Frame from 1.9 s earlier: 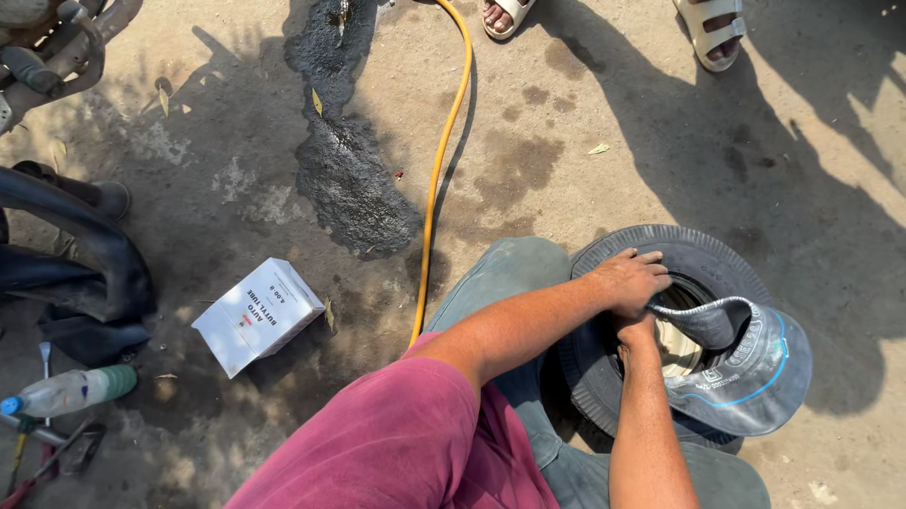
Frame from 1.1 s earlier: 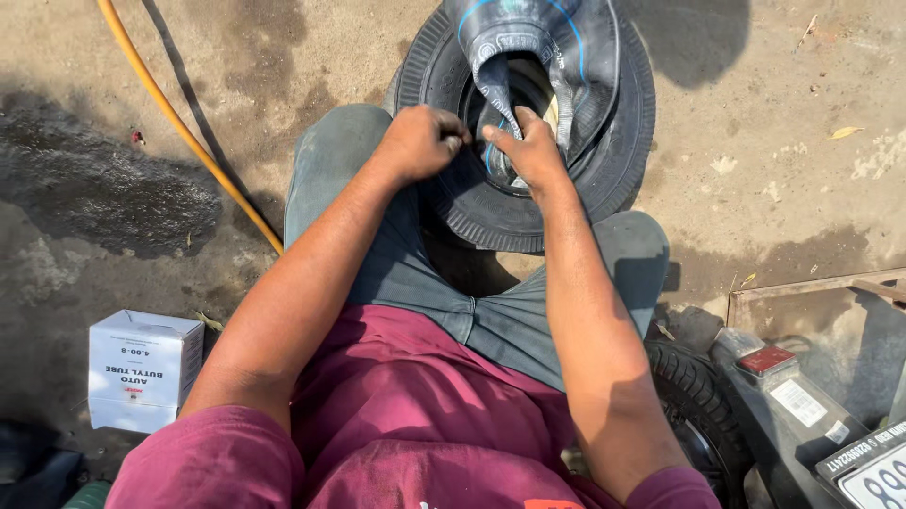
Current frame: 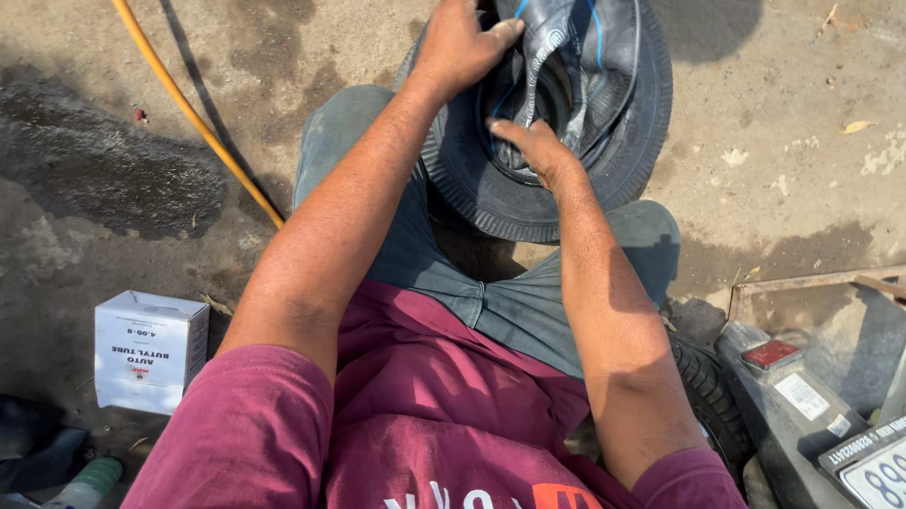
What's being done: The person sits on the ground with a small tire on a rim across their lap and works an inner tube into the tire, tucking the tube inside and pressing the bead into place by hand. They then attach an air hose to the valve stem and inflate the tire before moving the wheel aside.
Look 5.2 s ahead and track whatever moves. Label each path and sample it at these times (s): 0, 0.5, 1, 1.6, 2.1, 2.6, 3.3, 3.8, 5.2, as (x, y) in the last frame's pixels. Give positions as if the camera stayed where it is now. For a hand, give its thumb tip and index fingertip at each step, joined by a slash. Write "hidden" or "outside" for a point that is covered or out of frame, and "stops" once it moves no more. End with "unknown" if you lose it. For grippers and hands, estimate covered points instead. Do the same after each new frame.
black inner tube with blue stripe: (569, 68) (571, 68) (589, 73) (554, 58) (525, 44) (506, 82) (543, 84) (543, 88) (545, 96)
left hand: (517, 24)/outside (555, 44)/outside (562, 55)/outside (468, 67)/outside (457, 122)/(430, 66) (461, 51)/(473, 47) (514, 61)/(515, 35) (518, 45)/(537, 25) (520, 41)/(545, 13)
right hand: (490, 126)/(521, 131) (486, 112)/(505, 124) (505, 80)/(519, 79) (458, 130)/(503, 137) (461, 170)/(510, 159) (483, 159)/(522, 127) (475, 131)/(498, 148) (505, 100)/(509, 98) (497, 91)/(496, 100)

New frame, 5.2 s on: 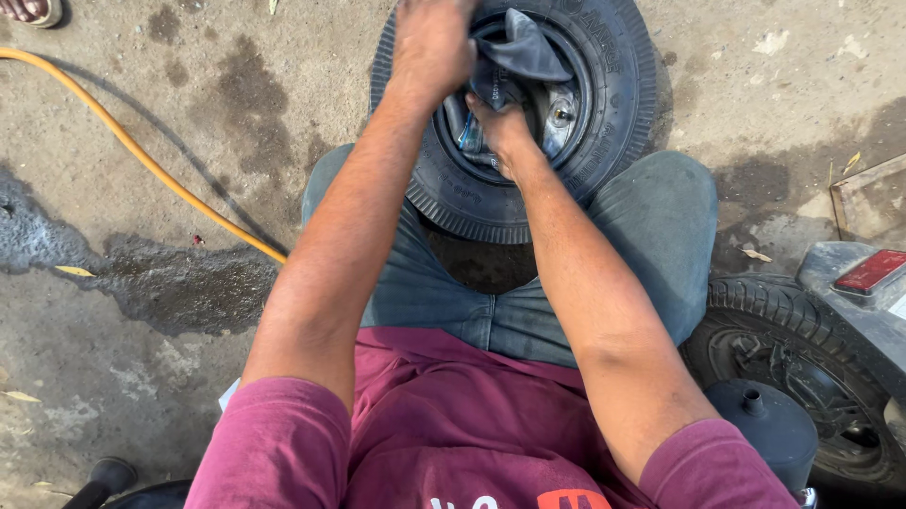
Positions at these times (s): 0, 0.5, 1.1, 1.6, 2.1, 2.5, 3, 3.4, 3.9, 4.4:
small black tire: (514, 98) (514, 100) (510, 99) (519, 81) (511, 84) (486, 67) (482, 54) (494, 73) (493, 76) (495, 80)
black inner tube with blue stripe: (517, 78) (509, 82) (504, 80) (520, 52) (503, 58) (491, 51) (488, 52) (483, 61) stops
left hand: (465, 41)/(478, 3) (430, 72)/(395, 27) (433, 73)/(394, 27) (436, 90)/(393, 17) (434, 126)/(387, 59) (442, 100)/(412, 57) (445, 105)/(413, 58) (369, 65)/(332, 23) outside outside
right hand: (469, 95)/(476, 101) (472, 114)/(472, 111) (471, 154)/(479, 143) (475, 116)/(484, 117) (449, 150)/(496, 105) (441, 167)/(456, 116) (447, 173)/(461, 107) (433, 170)/(468, 118) (422, 171)/(469, 129) (425, 171)/(469, 131)

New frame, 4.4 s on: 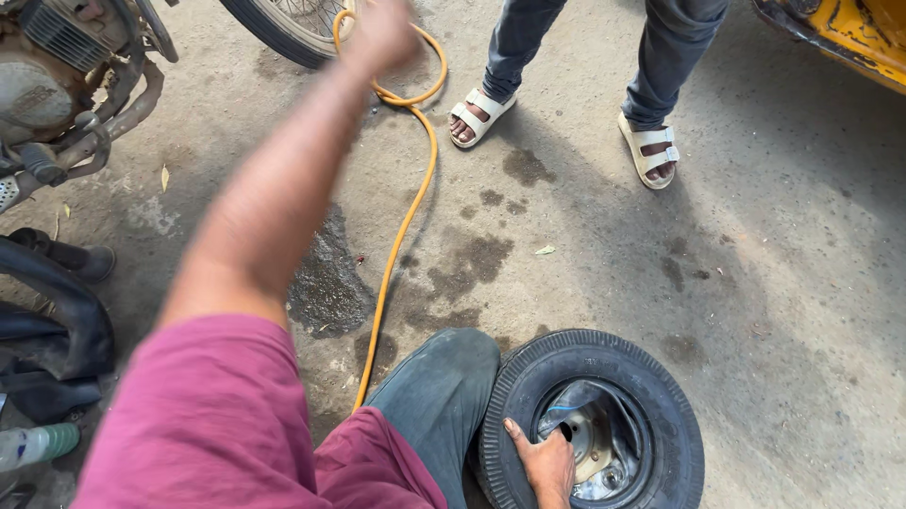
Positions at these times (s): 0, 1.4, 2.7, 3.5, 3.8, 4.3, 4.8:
left hand: (444, 81)/(437, 47) (578, 379)/(563, 324) (554, 399)/(563, 373) (550, 390)/(561, 368) (560, 392)/(571, 380) (569, 396)/(580, 386) (565, 382)/(586, 375)
right hand: (504, 423)/(545, 436) (508, 430)/(544, 436) (537, 417)/(552, 430) (535, 406)/(544, 402) (574, 411)/(576, 409) (575, 413)/(570, 404) (544, 401)/(544, 401)

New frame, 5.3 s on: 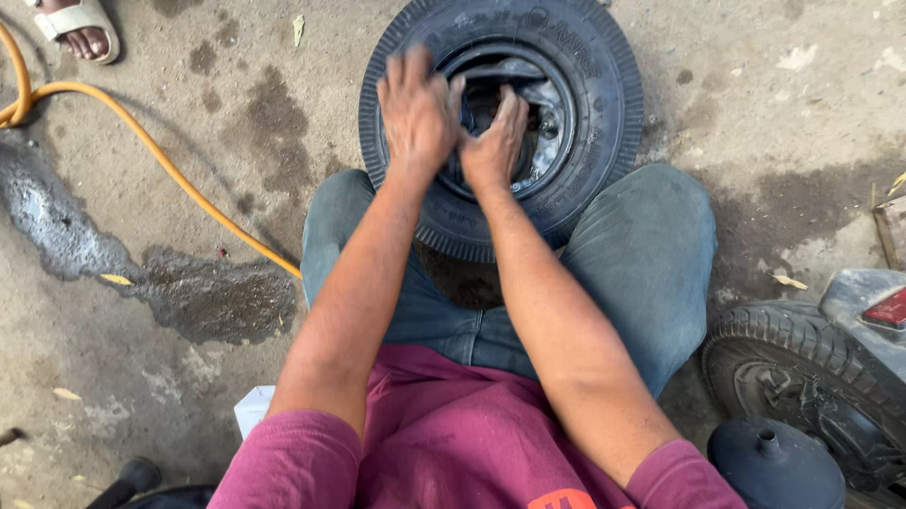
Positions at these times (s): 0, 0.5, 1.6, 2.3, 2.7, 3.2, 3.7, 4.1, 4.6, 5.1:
small black tire: (501, 119) (500, 122) (502, 119) (524, 106) stops
black inner tube with blue stripe: (507, 102) (507, 105) (499, 112) (521, 101) (532, 92) stops
left hand: (460, 88)/(443, 93) (455, 111)/(451, 77) (442, 129)/(439, 118) (467, 99)/(412, 36) (460, 86)/(401, 20) (458, 95)/(401, 14) (462, 88)/(396, 13) (463, 83)/(393, 9) (461, 92)/(398, 8) (469, 70)/outside
right hand: (450, 114)/(504, 79) (482, 97)/(500, 56) (460, 114)/(455, 65) (480, 74)/(467, 77) (473, 87)/(466, 93) (474, 86)/(468, 92) (477, 93)/(468, 92) (475, 94)/(464, 96) stops

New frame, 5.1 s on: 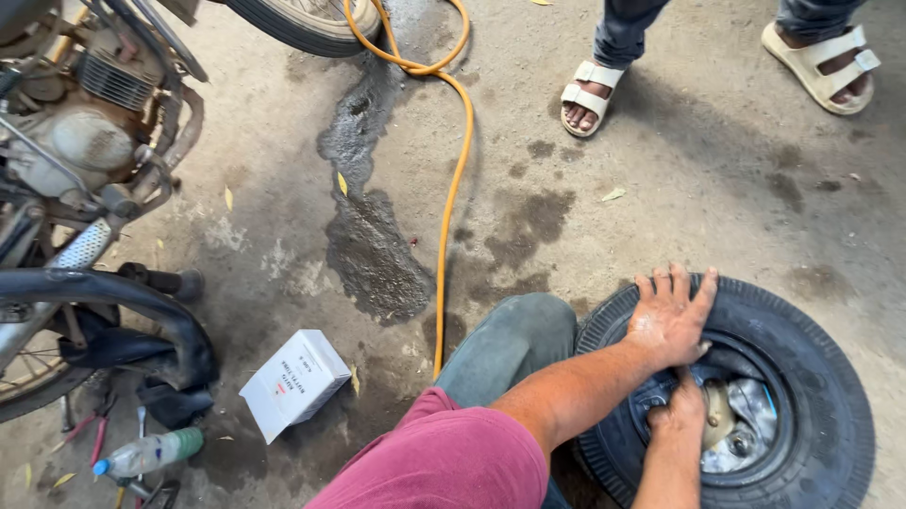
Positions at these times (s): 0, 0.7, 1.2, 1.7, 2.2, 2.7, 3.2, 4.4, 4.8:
small black tire: (723, 407) (699, 404) (708, 410) (729, 411) (711, 412) stops
black inner tube with blue stripe: (728, 403) (703, 399) (706, 401) (720, 406) (702, 402) (711, 411) stops
left hand: (705, 348)/(711, 266) (681, 351)/(701, 274) (667, 345)/(705, 278) (682, 347)/(712, 282) (674, 344)/(708, 283) stops
right hand: (678, 350)/(666, 338) (703, 371)/(679, 358) (699, 361)/(707, 360) (693, 348)/(706, 344) (732, 366)/(728, 359) (744, 369)/(737, 359) (744, 361)/(748, 378) (709, 346)/(712, 357) (684, 350)/(684, 343)

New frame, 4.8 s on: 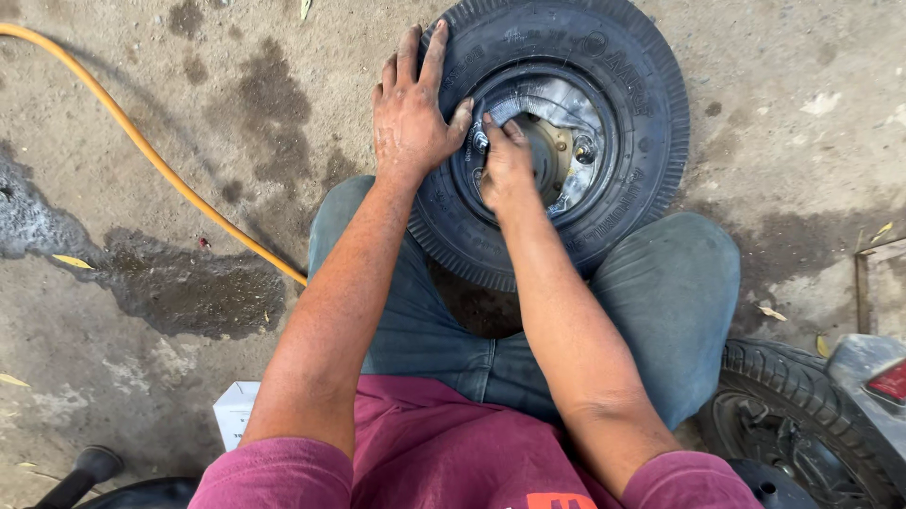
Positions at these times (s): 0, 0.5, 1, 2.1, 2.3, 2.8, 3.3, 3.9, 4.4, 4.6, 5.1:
small black tire: (541, 141) (540, 141) (538, 145) (527, 142) (539, 142) (549, 117) (541, 126) (540, 134) (537, 139) (533, 144) (533, 122)
black inner tube with blue stripe: (541, 133) (540, 132) (540, 137) (530, 137) (538, 133) (547, 105) (542, 107) (539, 118) (551, 134) (548, 131) (537, 115)
left hand: (467, 109)/(436, 22) (467, 109)/(438, 23) (465, 106)/(435, 28) (441, 135)/(388, 121) (459, 90)/(418, 55) (558, 173)/(567, 142) (554, 174)/(549, 161) (570, 163)/(561, 153) (541, 152)/(527, 140) (548, 169)/(533, 149) (587, 155)/(578, 139)
right hand: (482, 103)/(479, 96) (478, 117)/(476, 108) (472, 116)/(480, 120) (450, 267)/(491, 182) (443, 211)/(487, 138) (470, 192)/(507, 143) (453, 179)/(494, 125) (439, 194)/(488, 137) (481, 171)/(501, 158) (578, 130)/(539, 148) (678, 147)/(669, 168)

